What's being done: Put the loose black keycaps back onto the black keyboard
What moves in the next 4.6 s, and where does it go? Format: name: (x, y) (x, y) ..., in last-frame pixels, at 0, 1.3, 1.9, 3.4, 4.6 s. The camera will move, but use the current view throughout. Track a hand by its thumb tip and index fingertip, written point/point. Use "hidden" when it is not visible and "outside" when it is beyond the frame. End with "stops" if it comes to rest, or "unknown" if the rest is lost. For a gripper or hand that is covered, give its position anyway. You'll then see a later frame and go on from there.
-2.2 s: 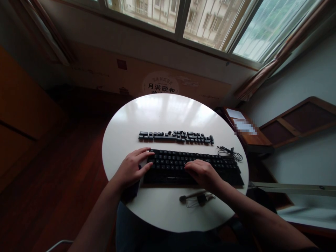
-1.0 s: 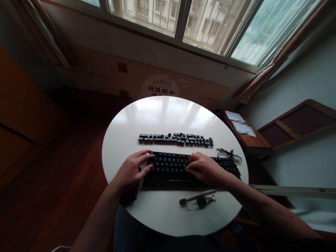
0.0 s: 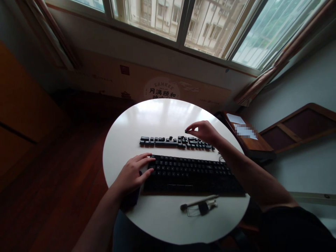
small black keycap: (187, 131) (187, 139) (183, 137) stops
small black keycap: (180, 138) (180, 138) (178, 133) (197, 175) (195, 174)
right hand: (187, 133)/(185, 133) (188, 143)/(185, 143) (179, 133)/(177, 133) (197, 177)/(201, 181) (183, 139)/(180, 132)

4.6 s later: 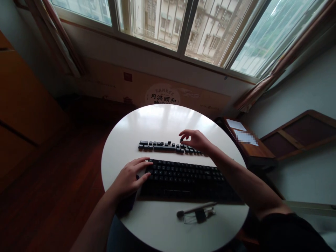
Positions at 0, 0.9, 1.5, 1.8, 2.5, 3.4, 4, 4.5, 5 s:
small black keycap: (182, 141) (199, 178) (200, 180) (199, 181) hidden hidden hidden hidden hidden
small black keycap: (185, 142) (185, 142) (185, 142) (185, 142) (185, 142) (183, 141) (205, 167) (203, 179) (201, 181)
right hand: (182, 144)/(179, 138) (200, 183)/(198, 182) (200, 182)/(200, 184) (200, 183)/(200, 184) (189, 140)/(185, 138) (184, 140)/(181, 142) (204, 167)/(202, 168) (204, 182)/(201, 184) (204, 183)/(202, 186)

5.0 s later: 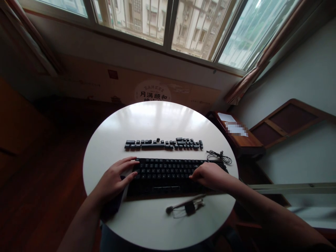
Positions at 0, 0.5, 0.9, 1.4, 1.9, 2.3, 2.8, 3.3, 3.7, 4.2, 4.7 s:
wide black keycap: (180, 139) (180, 139) (179, 139) (185, 136) (198, 173) (199, 174) (197, 173) (194, 174) stops
small black keycap: hidden hidden hidden hidden (185, 139) (185, 139) (185, 139) (185, 139) (184, 139) (214, 157) (219, 171)
right hand: (193, 178)/(192, 181) (192, 159)/(187, 159) (181, 138)/(179, 138) (186, 139)/(183, 139) (200, 175)/(196, 176) (199, 176)/(197, 178) (202, 172)/(196, 174) (187, 138)/(184, 138) (185, 139)/(182, 139) (216, 158)/(215, 158) (220, 174)/(219, 174)

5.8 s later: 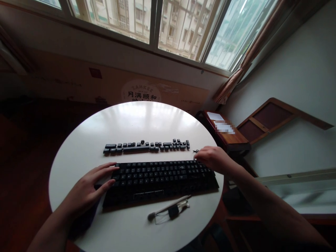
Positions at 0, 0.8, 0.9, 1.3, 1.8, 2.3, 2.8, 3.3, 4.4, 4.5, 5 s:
small black keycap: (174, 140) (173, 137) (176, 138) (207, 165) (207, 171) (204, 171) hidden hidden hidden hidden hidden
small black keycap: (178, 141) (178, 141) (178, 141) (178, 141) (178, 141) (178, 141) (178, 141) (178, 141) (212, 171) stops
right hand: (197, 158)/(195, 160) (176, 139)/(169, 136) (179, 140)/(172, 135) (210, 169)/(205, 165) (211, 175)/(201, 165) (213, 176)/(200, 166) (190, 142)/(186, 142) (177, 141)/(178, 140) (212, 173)/(210, 172) stops

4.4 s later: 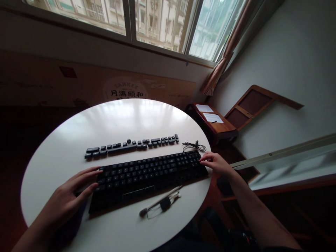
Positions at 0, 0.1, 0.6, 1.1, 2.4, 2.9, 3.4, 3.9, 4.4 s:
left hand: (96, 185)/(99, 174) (96, 185)/(99, 174) (96, 184)/(99, 174) (95, 186)/(99, 174) (95, 185)/(100, 172) (96, 185)/(100, 174) (68, 155)/(71, 151) (91, 153)/(92, 153) (94, 148)/(90, 147)
right hand: (200, 163)/(199, 163) (200, 164)/(199, 163) (199, 163)/(198, 164) (199, 162)/(199, 162) (202, 163)/(199, 162) (201, 165)/(197, 164) (206, 177)/(202, 166) (205, 178)/(204, 173) (200, 179)/(197, 176)

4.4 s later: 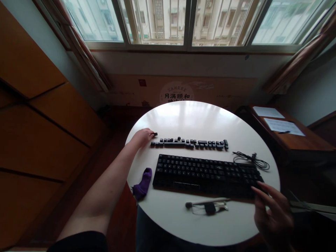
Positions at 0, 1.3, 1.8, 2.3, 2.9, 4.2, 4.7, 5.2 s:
wide black keycap: (154, 134) (158, 174) (159, 174) (159, 174) stops
small black keycap: (162, 140) (162, 140) (162, 140) (162, 140) (162, 140) (161, 140) (161, 148) (166, 177)
left hand: (156, 135)/(154, 134) (155, 175)/(159, 173) (156, 176)/(161, 173) (152, 176)/(161, 172) (153, 177)/(157, 175) stops
right hand: (256, 195)/(252, 191) (229, 189)/(223, 188) (212, 188)/(205, 188) (160, 182)/(160, 179) (163, 178)/(159, 180) (163, 140)/(160, 140) (163, 151)/(160, 150) (167, 178)/(166, 181)

